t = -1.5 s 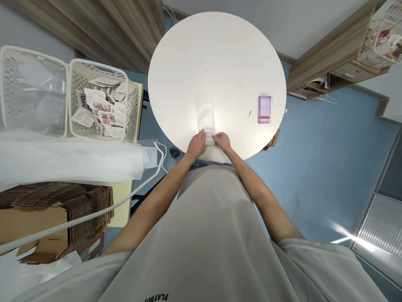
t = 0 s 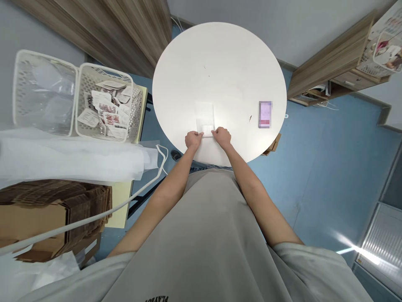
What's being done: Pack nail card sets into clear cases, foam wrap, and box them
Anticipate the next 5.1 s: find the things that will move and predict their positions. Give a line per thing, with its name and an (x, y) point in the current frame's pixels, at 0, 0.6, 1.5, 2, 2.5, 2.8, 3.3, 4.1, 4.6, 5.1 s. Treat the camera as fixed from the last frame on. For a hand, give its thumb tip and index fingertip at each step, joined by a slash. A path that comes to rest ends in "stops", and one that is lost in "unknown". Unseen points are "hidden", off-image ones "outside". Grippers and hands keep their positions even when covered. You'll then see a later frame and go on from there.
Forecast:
white foam-wrapped case: (206, 126) (207, 124) (207, 129) (206, 129) (207, 132) (210, 138) (179, 127) stops
left hand: (202, 133)/(199, 135) (207, 135)/(210, 127) (205, 135)/(202, 140) (205, 132)/(201, 133) (205, 138)/(200, 136) (207, 141)/(203, 136) (176, 134)/(171, 130) (171, 138)/(168, 131) (137, 171)/(130, 164) (71, 207)/(59, 204)
right hand: (213, 131)/(215, 134) (212, 137)/(208, 130) (213, 132)/(213, 133) (211, 128)/(210, 119) (213, 136)/(214, 129) (212, 143)/(215, 143) (182, 134)/(185, 134) (184, 134)/(186, 133) (153, 154)/(155, 153) (125, 176)/(129, 172)

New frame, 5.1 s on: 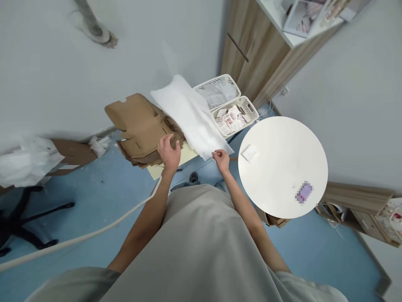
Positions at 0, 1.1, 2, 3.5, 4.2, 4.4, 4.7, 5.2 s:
small brown cardboard mailer box: (139, 126) (137, 127) (128, 123) (273, 172) (269, 171) stops
left hand: (178, 142)/(174, 135) (161, 144)/(164, 145) (123, 127)/(133, 120) (258, 182)/(261, 185) (249, 175)/(254, 172) (250, 174)/(253, 170) (251, 173)/(255, 165) (254, 176)/(257, 171)

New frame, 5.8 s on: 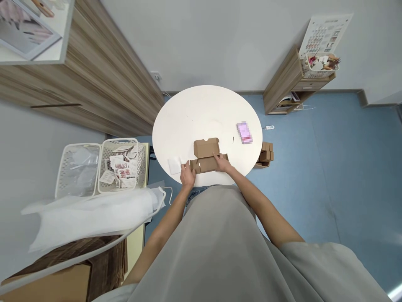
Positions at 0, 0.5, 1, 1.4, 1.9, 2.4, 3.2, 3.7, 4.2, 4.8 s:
white foam-wrapped case: (175, 165) (175, 165) (175, 165) (175, 165) (175, 165) (175, 165) (177, 164) (178, 164) (189, 159) (210, 162)
left hand: (194, 169)/(191, 162) (203, 168)/(199, 166) (199, 170)/(199, 169) (198, 169)/(199, 167) (198, 169)/(200, 166) (199, 169)/(199, 167) (178, 166)/(169, 167) (179, 167)/(172, 167) (189, 161)/(183, 163) (210, 164)/(206, 165)
right hand: (215, 173)/(213, 153) (215, 171)/(213, 153) (212, 175)/(212, 153) (225, 159)/(228, 154) (218, 162)/(221, 163) (222, 160)/(222, 161) (223, 161)/(225, 165) (225, 167)/(227, 171) (215, 162)/(217, 167) (213, 161)/(219, 167)

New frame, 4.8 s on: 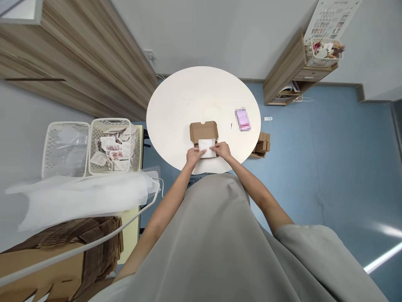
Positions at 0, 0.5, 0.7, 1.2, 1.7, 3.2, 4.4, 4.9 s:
small brown cardboard mailer box: (204, 137) (204, 137) (204, 137) (205, 140) (205, 139) (209, 148) stops
left hand: (207, 150)/(202, 150) (202, 153)/(203, 153) (201, 154)/(202, 154) (193, 139)/(190, 136) (197, 134)/(191, 129) (200, 158)/(201, 153) (199, 150)/(198, 145) (199, 149)/(198, 145)
right hand: (210, 147)/(216, 152) (211, 149)/(211, 150) (211, 149)/(211, 149) (216, 135)/(219, 136) (214, 131)/(217, 130) (223, 155)/(219, 155) (222, 146)/(221, 141) (221, 144)/(221, 142)

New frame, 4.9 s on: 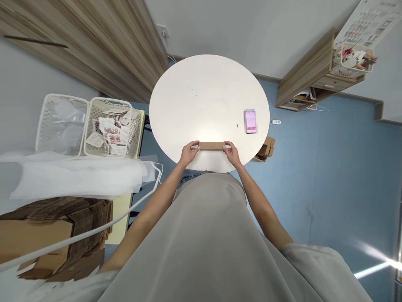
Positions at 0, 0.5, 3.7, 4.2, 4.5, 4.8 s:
small brown cardboard mailer box: (212, 146) (212, 151) (262, 148) stops
left hand: (200, 147)/(200, 142) (201, 159)/(199, 152) unknown
right hand: (223, 145)/(223, 142) (224, 158)/(224, 156) (259, 152)/(261, 152) (263, 153)/(264, 154) (272, 155)/(272, 157) (276, 159)/(276, 162)

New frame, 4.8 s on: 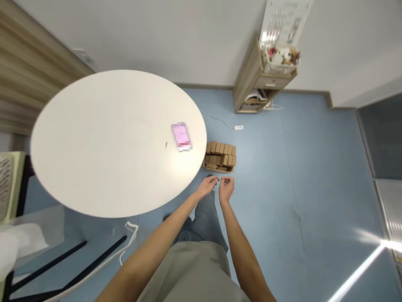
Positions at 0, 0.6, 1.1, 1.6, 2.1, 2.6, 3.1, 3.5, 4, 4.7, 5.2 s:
left hand: (220, 180)/(221, 180) (20, 292)/(40, 270) outside outside outside outside outside outside outside outside outside
right hand: (224, 177)/(225, 179) (102, 242)/(120, 232) outside outside outside outside outside outside outside outside outside

